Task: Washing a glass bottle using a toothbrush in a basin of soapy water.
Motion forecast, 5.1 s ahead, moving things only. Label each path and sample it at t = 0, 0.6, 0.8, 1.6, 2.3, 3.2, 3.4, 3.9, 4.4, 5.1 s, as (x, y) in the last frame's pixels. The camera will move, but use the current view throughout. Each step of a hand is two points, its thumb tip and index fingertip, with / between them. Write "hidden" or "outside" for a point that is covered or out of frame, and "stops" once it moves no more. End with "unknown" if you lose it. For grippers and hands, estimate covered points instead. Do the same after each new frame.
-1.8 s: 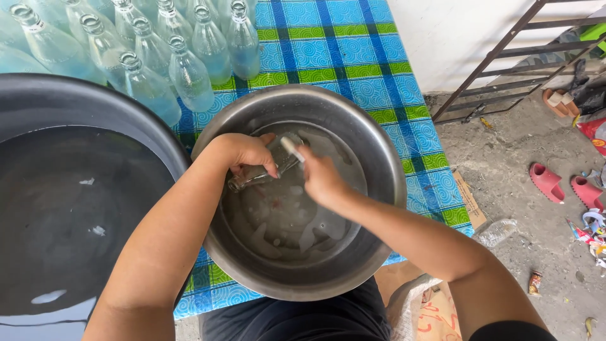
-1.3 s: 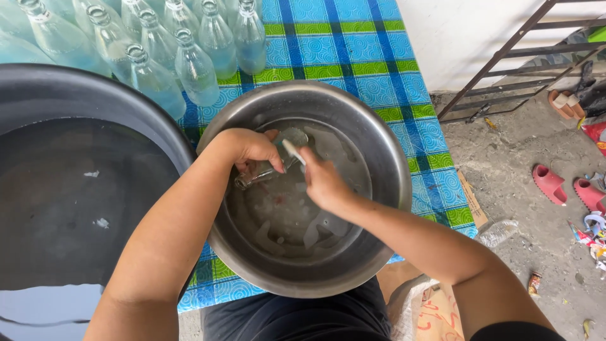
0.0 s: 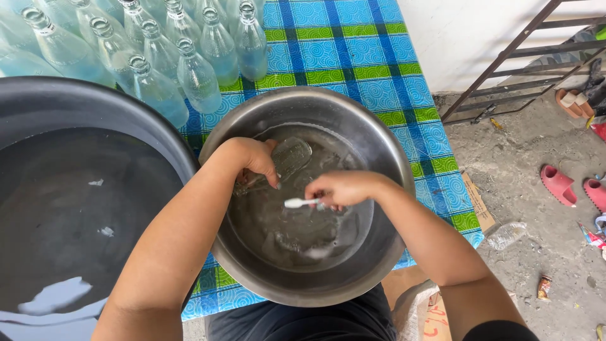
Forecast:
white and blue toothbrush: (317, 202) (317, 156) (324, 149) (312, 163) (323, 171) (309, 163) (316, 157) (329, 154) (317, 156) (324, 149)
left hand: (280, 194)/(272, 142) (289, 192)/(267, 143) (287, 193)/(266, 143) (287, 194)/(267, 144) (292, 192)/(270, 143) (297, 191)/(274, 141) (298, 192)/(275, 141) (292, 187)/(279, 139) (293, 192)/(281, 142) (301, 174)/(285, 133)
right hand: (322, 203)/(314, 206) (315, 161)/(309, 150) (319, 154)/(317, 143) (308, 167)/(302, 162) (313, 163)/(310, 162) (307, 163)/(302, 162) (312, 158)/(309, 159) (334, 165)/(332, 154) (316, 160)/(312, 158) (323, 151)/(320, 151)

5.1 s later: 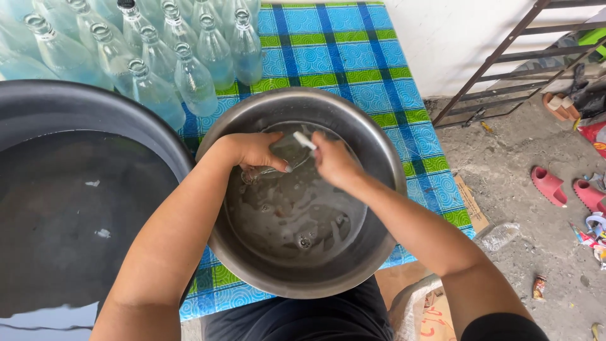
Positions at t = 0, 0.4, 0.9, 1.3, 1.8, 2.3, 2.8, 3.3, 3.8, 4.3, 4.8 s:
clear glass bottle: (280, 156) (283, 153) (299, 141) (305, 144) (313, 136) (313, 136) (313, 136) (313, 136) (314, 134) (314, 129) (289, 115)
white and blue toothbrush: (318, 151) (325, 141) (343, 140) (343, 131) (356, 131) (357, 129) (356, 131) (356, 130) (357, 130) (353, 128) (336, 139)
left hand: (296, 174)/(281, 135) (294, 168)/(278, 133) (291, 170)/(297, 128) (283, 174)/(293, 141) (288, 173)/(289, 159) (287, 174)/(292, 160) (286, 174)/(291, 160) (287, 175)/(290, 160) (290, 178)/(293, 159) (314, 156)/(314, 133) (293, 147)/(285, 118)
right hand: (317, 152)/(315, 152) (319, 148)/(322, 140) (312, 127)/(321, 112) (304, 149)/(319, 107) (319, 137)/(336, 96) (324, 133)/(341, 94) (323, 135)/(339, 94) (324, 133)/(340, 94) (327, 131)/(342, 93) (341, 113)/(340, 88) (331, 184)/(318, 175)

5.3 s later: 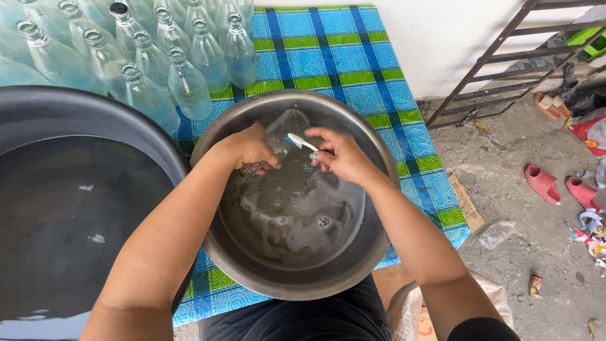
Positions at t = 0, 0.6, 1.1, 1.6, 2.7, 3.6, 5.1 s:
clear glass bottle: (279, 137) (276, 152) (276, 154) (276, 155) (273, 155) (276, 148) (281, 161)
white and blue toothbrush: (317, 151) (309, 149) (295, 164) (308, 146) (308, 152) (319, 169) (309, 156)
left hand: (282, 172)/(261, 133) (275, 179)/(259, 150) (275, 185)/(256, 142) (271, 186)/(260, 139) (279, 177)/(253, 138) (276, 175)/(252, 132) (285, 181)/(265, 153)
right hand: (316, 156)/(307, 132) (315, 154)/(301, 144) (292, 170)/(287, 178) (315, 154)/(298, 146) (310, 154)/(298, 146) (312, 165)/(306, 160) (309, 161)/(309, 169)

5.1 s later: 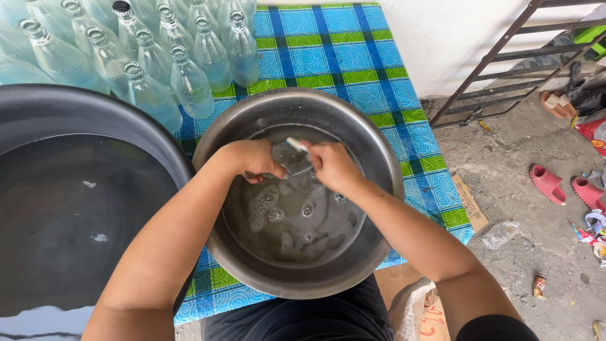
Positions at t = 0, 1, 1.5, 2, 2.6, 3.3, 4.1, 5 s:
clear glass bottle: (283, 159) (283, 160) (281, 163) (285, 161) (283, 160) (288, 157) (289, 158) (299, 143)
white and blue toothbrush: (312, 154) (311, 151) (304, 157) (322, 151) (306, 158) (322, 148) (313, 148) (334, 150)
left hand: (287, 179)/(267, 150) (285, 187)/(264, 150) (280, 190)/(265, 147) (285, 184)/(264, 161) (282, 181)/(262, 163) (290, 175)/(269, 163) (286, 181)/(274, 146) (285, 127)/(283, 110)
right hand: (311, 159)/(311, 167) (318, 162)/(303, 158) (309, 164)/(304, 171) (328, 154)/(315, 143) (308, 160)/(291, 147) (329, 152)/(317, 137) (320, 157)/(303, 146) (338, 161)/(332, 145)

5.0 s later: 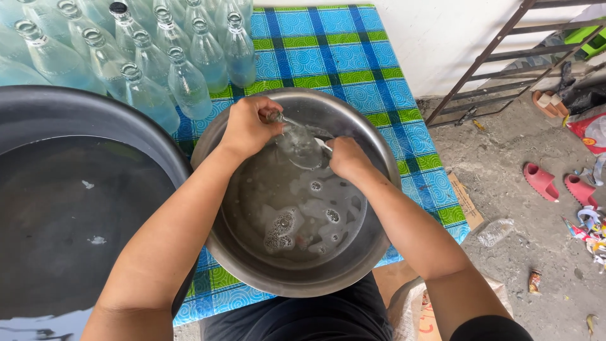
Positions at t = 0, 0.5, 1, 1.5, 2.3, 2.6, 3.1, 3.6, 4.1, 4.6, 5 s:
clear glass bottle: (296, 143) (275, 157) (272, 156) (267, 166) (266, 168) (268, 170) (275, 173) (278, 176) (278, 175) (283, 173) (287, 172)
white and blue toothbrush: (331, 150) (321, 138) (307, 140) (311, 123) (305, 136) (307, 130) (312, 128) (312, 129) (314, 128) stops
left hand: (282, 127)/(281, 110) (283, 118)/(288, 105) (278, 111)/(283, 104) (275, 116)/(286, 114) (280, 117)/(285, 115) (274, 104)/(285, 116) (277, 144)/(281, 117) (280, 149)/(283, 126) (280, 147)/(284, 127) (278, 143)/(280, 124) (280, 146)/(281, 123)
right hand: (335, 161)/(329, 145) (320, 138)/(313, 131) (295, 149)/(291, 147) (296, 127)/(293, 125) (291, 141)/(290, 141) (294, 132)/(291, 133) (297, 130)/(297, 131) (297, 130)/(297, 134) (299, 129)/(299, 131) (301, 128)/(300, 130) (303, 126)/(298, 127)

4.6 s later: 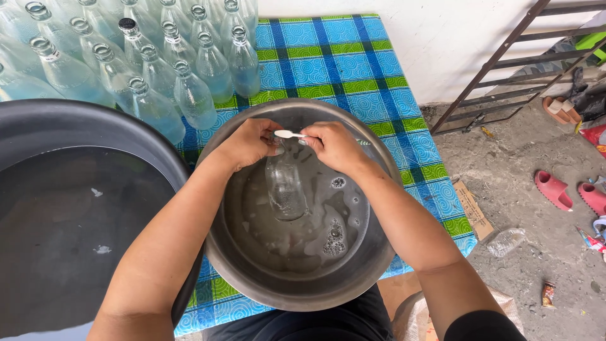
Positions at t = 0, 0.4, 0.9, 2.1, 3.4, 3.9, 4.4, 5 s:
clear glass bottle: (285, 183) (290, 181) (296, 180) (299, 171) (265, 177) (262, 179) (260, 177) (263, 174)
white and blue toothbrush: (317, 138) (319, 137) (315, 146) (333, 120) (339, 133) (334, 144) (338, 137) (339, 131)
left hand: (281, 153)/(283, 134) (282, 156)/(284, 133) (288, 159)/(282, 137) (295, 146)/(289, 134) (300, 181)/(313, 165) (300, 174)/(296, 150) (299, 174)/(305, 158) (302, 167)/(302, 150)
right hand: (303, 138)/(302, 140) (305, 136)/(301, 137) (299, 146)/(297, 148) (334, 121)/(318, 116) (318, 140)/(326, 149) (320, 140)/(326, 147) (321, 140)/(329, 147) (318, 136)/(325, 142)

